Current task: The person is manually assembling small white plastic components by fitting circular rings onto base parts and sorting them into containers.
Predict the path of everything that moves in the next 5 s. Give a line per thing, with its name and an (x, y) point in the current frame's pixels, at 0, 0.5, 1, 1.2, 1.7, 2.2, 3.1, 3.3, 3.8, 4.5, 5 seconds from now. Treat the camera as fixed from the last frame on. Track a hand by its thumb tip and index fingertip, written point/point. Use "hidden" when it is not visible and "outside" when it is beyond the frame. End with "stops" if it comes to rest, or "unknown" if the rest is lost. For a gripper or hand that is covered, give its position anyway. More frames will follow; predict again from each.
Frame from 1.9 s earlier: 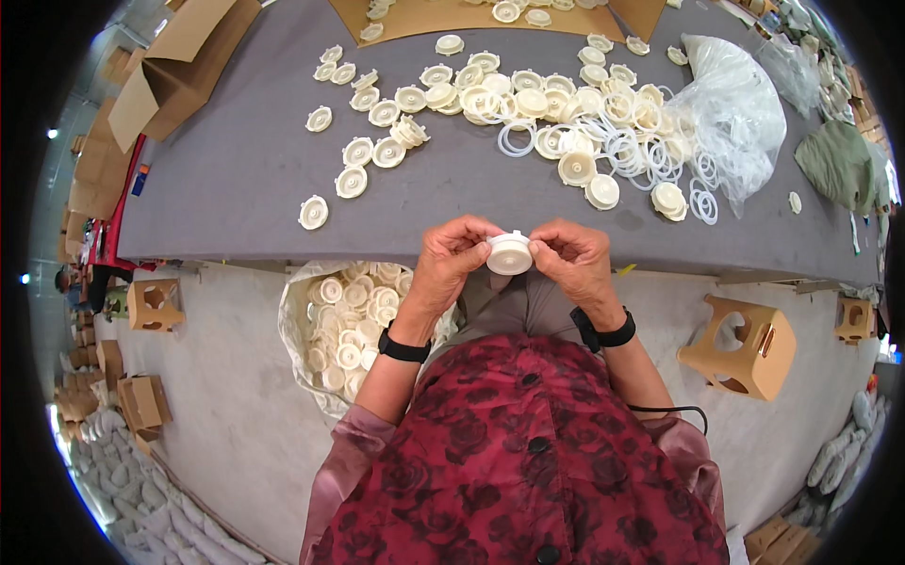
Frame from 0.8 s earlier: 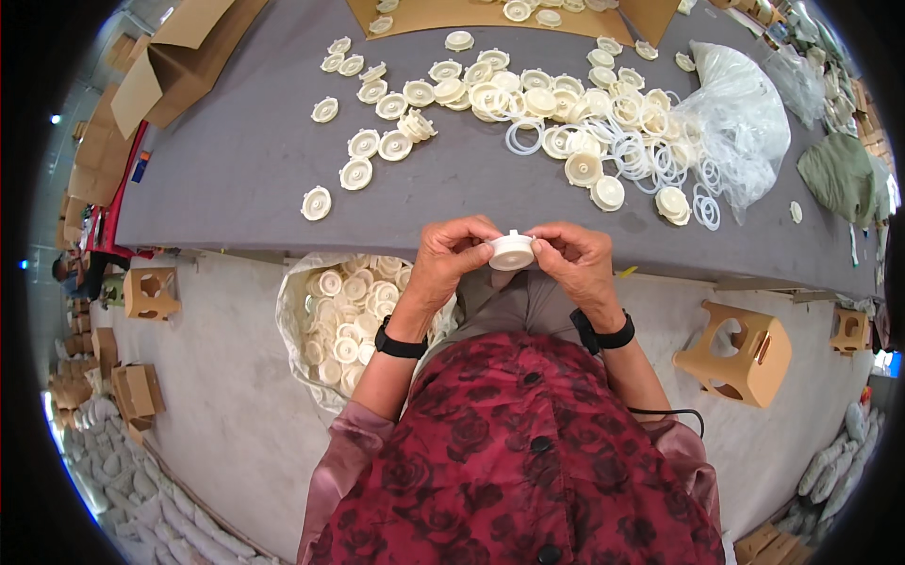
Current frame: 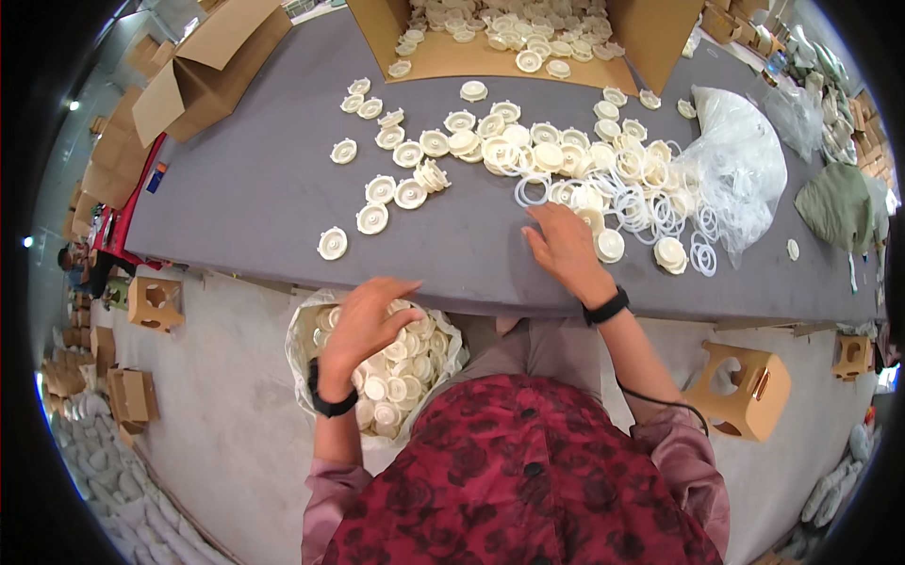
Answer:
white plastic cap: (433, 174) (438, 173) (427, 169) (441, 179) (525, 253) (515, 255) (522, 250) (523, 251) (521, 269) (530, 291) (527, 289)
translucent sealing ring: (533, 191) (536, 197) (540, 204) (545, 218) (528, 254) (518, 255) (524, 254) (526, 255) (524, 271) (531, 291) (528, 289)
left hand: (421, 315)/(416, 286) (438, 188)/(445, 173) (419, 170)/(417, 173) (438, 178)/(435, 177) (507, 248)/(518, 245) (498, 252)/(504, 244) (503, 256)/(506, 250) (502, 260)/(508, 247) (494, 272)/(506, 254) (515, 293)/(528, 273) (531, 309)/(529, 268)
right hand: (529, 234)/(534, 221) (536, 222)/(537, 215) (553, 201)/(554, 202) (562, 204)/(558, 211) (542, 236)/(541, 240) (536, 256)/(534, 245) (535, 266)/(537, 243) (528, 270)/(536, 240) (540, 277)/(536, 262) (548, 275)/(535, 268) (547, 274)/(537, 266)

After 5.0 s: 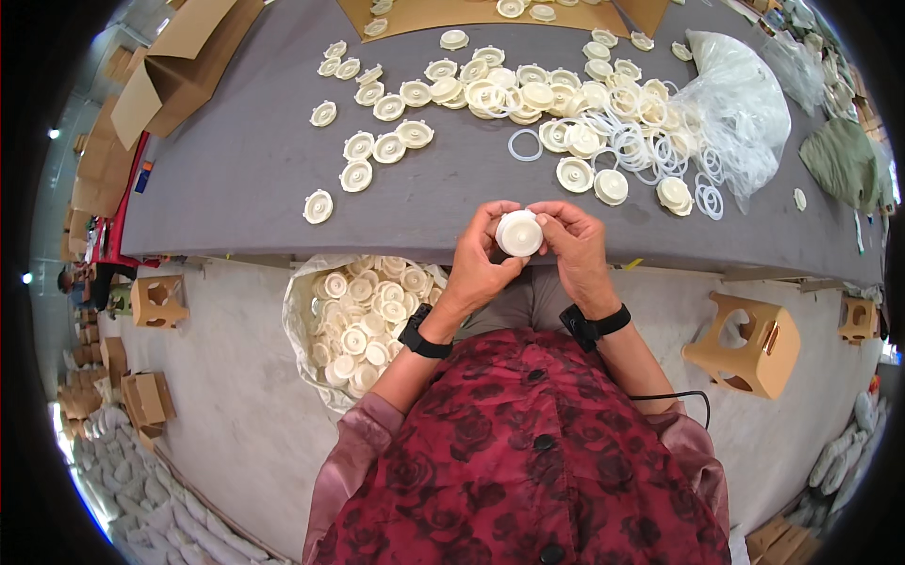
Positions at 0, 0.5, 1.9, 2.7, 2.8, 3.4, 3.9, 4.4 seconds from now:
white plastic cap: (519, 233) (517, 268) hidden hidden hidden hidden hidden hidden
white plastic cap: (414, 134) (414, 134) (411, 129) (507, 216) (508, 217) (501, 216) (505, 230) (507, 242)
translucent sealing ring: (519, 232) (517, 262) hidden hidden hidden hidden hidden hidden
translucent sealing ring: (526, 144) (526, 144) (517, 183) (529, 203) (525, 187) (504, 216) (506, 231) (509, 244)
left hand: (526, 256)/(521, 212) (500, 259)/(504, 257) (406, 142)/(409, 138) (489, 214)/(502, 208) (489, 215)/(500, 211) (483, 220)/(492, 208) (483, 229)/(493, 219) (481, 243)/(494, 232)
right hand: (540, 216)/(529, 208) (531, 255)/(519, 242) (532, 169)/(529, 164) (548, 195)/(546, 181) (544, 203)/(539, 188) (526, 241)/(522, 229) (531, 227)/(531, 221) (531, 230)/(523, 209)

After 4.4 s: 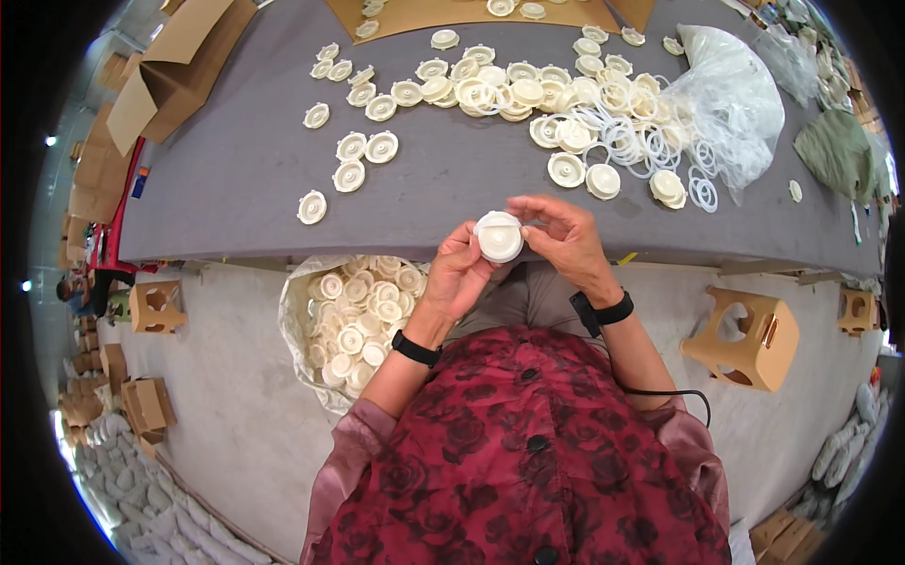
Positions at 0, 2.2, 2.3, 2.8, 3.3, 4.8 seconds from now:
white plastic cap: (498, 237) (489, 261) (489, 263) (492, 262) (505, 225) hidden
translucent sealing ring: (501, 240) (491, 255) (491, 258) (493, 256) (505, 225) hidden
left hand: (473, 239)/(486, 228) (491, 245)/(491, 230) (492, 246)/(492, 232) (485, 255)/(489, 237) (501, 240)/(497, 200) (387, 164)/(385, 151)
right hand: (522, 225)/(514, 205) (511, 252)/(497, 234) (510, 253)/(502, 233) (514, 248)/(512, 235) (534, 222)/(536, 215) (509, 148)/(506, 134)

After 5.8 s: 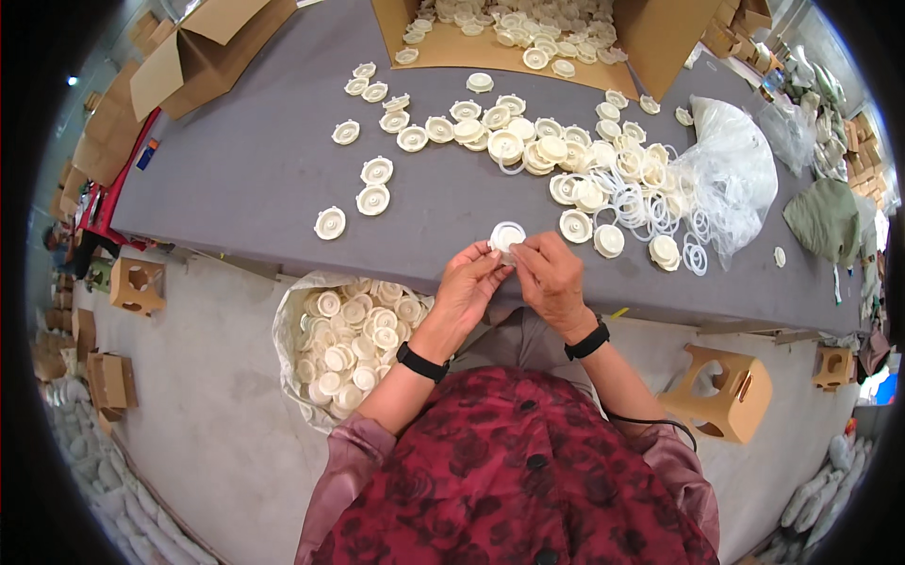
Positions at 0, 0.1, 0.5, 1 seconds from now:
white plastic cap: (506, 242) (508, 245) (506, 251) (514, 269)
translucent sealing ring: (509, 236) (509, 241) (508, 248) (510, 269)
right hand: (523, 256)/(519, 246) (521, 268)/(515, 256) (528, 277)/(527, 268) (535, 269)/(535, 249)

